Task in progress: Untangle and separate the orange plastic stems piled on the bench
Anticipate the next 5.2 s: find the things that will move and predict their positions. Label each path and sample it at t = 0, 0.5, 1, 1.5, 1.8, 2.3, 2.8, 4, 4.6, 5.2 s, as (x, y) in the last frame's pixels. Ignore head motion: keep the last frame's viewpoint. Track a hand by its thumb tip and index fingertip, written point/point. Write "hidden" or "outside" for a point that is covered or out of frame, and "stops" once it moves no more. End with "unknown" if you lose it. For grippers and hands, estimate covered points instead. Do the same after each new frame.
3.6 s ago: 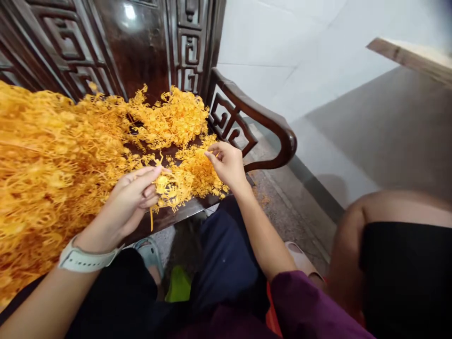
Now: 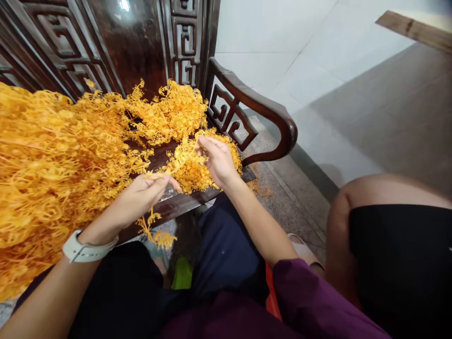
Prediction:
orange plastic branching stem: (173, 168) (155, 165) (178, 171) (176, 178) (164, 174) (169, 174) (187, 178) (173, 198) (167, 184) (162, 173)
left hand: (174, 174)/(177, 192) (148, 165)/(148, 187) (178, 180)/(171, 209) (171, 179)/(170, 204) (165, 173)/(162, 201) (169, 176)/(153, 206) (195, 183)/(182, 212) (181, 200)/(168, 223) (172, 184)/(154, 212) (163, 176)/(147, 205)
right hand: (195, 137)/(197, 147) (186, 165)/(177, 156) (197, 134)/(198, 143) (225, 142)/(222, 138) (222, 138)/(220, 137) (195, 146)/(198, 156) (202, 138)/(208, 148) (231, 135)/(229, 135) (199, 149)/(190, 151) (176, 168)/(180, 164)

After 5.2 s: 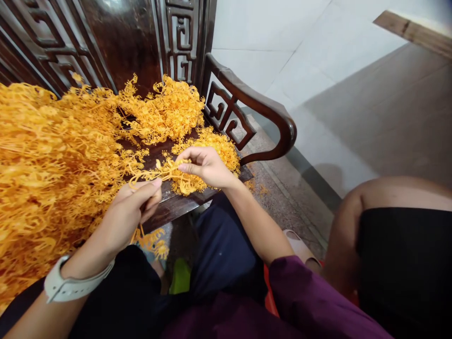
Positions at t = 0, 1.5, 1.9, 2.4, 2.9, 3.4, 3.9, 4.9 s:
orange plastic branching stem: (161, 175) (169, 190) (159, 180) (159, 174) (138, 177) (138, 175) (169, 186) (168, 193)
left hand: (162, 178)/(145, 210) (177, 192)/(156, 216) (169, 187)/(149, 211) (173, 183)/(154, 213) (145, 176)/(143, 212) (146, 172)/(135, 208) (176, 184)/(175, 217) (180, 193)/(187, 226)
right hand: (176, 170)/(179, 165) (219, 133)/(221, 133) (173, 171)/(178, 174) (171, 139)/(180, 153) (224, 128)/(225, 136) (221, 127)/(215, 138) (186, 128)/(189, 147) (205, 120)/(199, 141)

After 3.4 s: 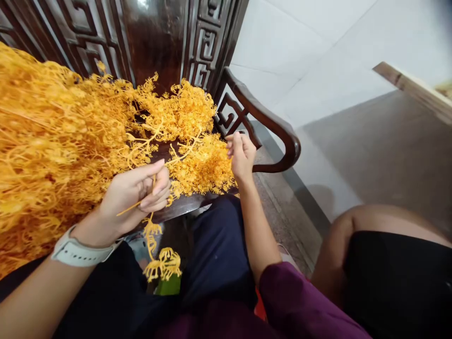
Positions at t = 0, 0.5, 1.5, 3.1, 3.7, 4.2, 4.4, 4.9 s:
orange plastic branching stem: (161, 166) (183, 182) (184, 188) (165, 165) (164, 175) (161, 166) (172, 169) (184, 167)
left hand: (167, 164)/(156, 196) (191, 180)/(186, 212) (198, 189)/(197, 222) (166, 163)/(178, 184) (158, 154)/(166, 152) (155, 140)/(163, 146) (179, 162)/(174, 165) (198, 180)/(179, 191)
right hand: (236, 134)/(227, 143) (210, 129)/(206, 147) (223, 125)/(213, 144) (237, 136)/(239, 145) (230, 141)/(227, 145) (181, 163)/(184, 161) (180, 158)/(183, 160) (189, 158)/(191, 163)

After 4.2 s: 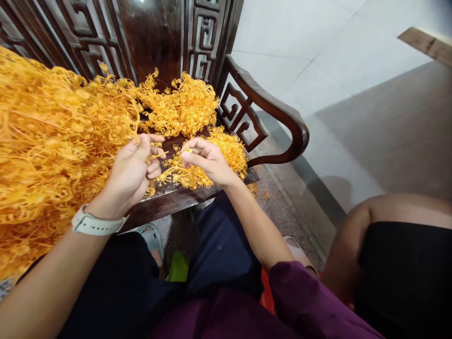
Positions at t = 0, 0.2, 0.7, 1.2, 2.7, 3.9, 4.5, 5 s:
orange plastic branching stem: (162, 160) (173, 162) (183, 160) (180, 174) (165, 151) (178, 160) (182, 180) (176, 152)
left hand: (155, 135)/(163, 140) (179, 155)/(174, 159) (197, 172)/(180, 183) (189, 182)/(184, 190) (175, 154)/(175, 162) (187, 167)/(171, 179) (189, 182)/(170, 197) (187, 158)/(183, 171)
right hand: (180, 155)/(184, 154) (179, 151)/(183, 153) (187, 150)/(191, 156) (229, 125)/(225, 138) (198, 141)/(192, 148) (197, 150)/(194, 159) (221, 130)/(217, 140) (189, 149)/(186, 158)

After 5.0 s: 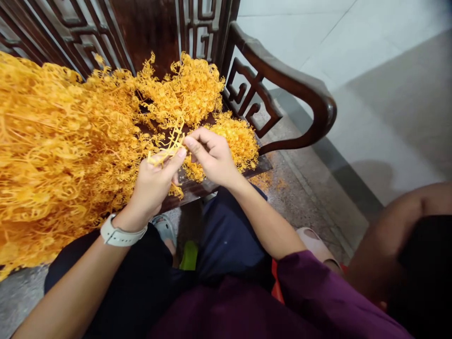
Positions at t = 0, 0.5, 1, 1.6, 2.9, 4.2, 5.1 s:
orange plastic branching stem: (174, 146) (191, 130) (137, 101) (180, 127) (172, 104) (177, 105) (169, 114)
left hand: (186, 152)/(184, 166) (194, 126)/(193, 139) (145, 80)/(141, 99) (189, 125)/(184, 127) (195, 105)/(191, 110) (198, 120)/(191, 115) (154, 72)/(150, 69)
right hand: (185, 142)/(186, 152) (220, 113)/(222, 124) (237, 130)/(224, 139) (209, 122)/(202, 132) (223, 123)/(220, 129) (225, 135)/(222, 144) (189, 133)/(192, 137)

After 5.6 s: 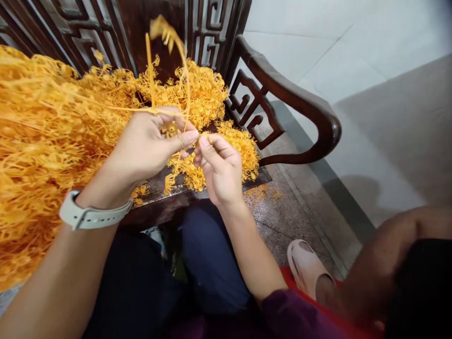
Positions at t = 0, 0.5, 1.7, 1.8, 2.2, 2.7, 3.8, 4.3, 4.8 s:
orange plastic branching stem: (177, 115) (173, 126) (178, 123) (179, 128) (189, 122) (196, 130) (239, 133) (231, 132) (232, 147)
left hand: (207, 132)/(199, 137) (194, 141)/(182, 146) (221, 136)/(201, 135) (218, 131)/(200, 135) (226, 133)/(203, 144) (236, 133)/(217, 145) (225, 151)/(229, 138) (224, 148)/(216, 144) (231, 162)/(223, 148)
right hand: (197, 136)/(198, 144) (198, 141)/(197, 141) (204, 137)/(198, 149) (204, 139)/(202, 150) (213, 138)/(210, 152) (225, 136)/(219, 146) (239, 135)/(244, 142) (220, 142)/(229, 134) (234, 142)/(232, 135)

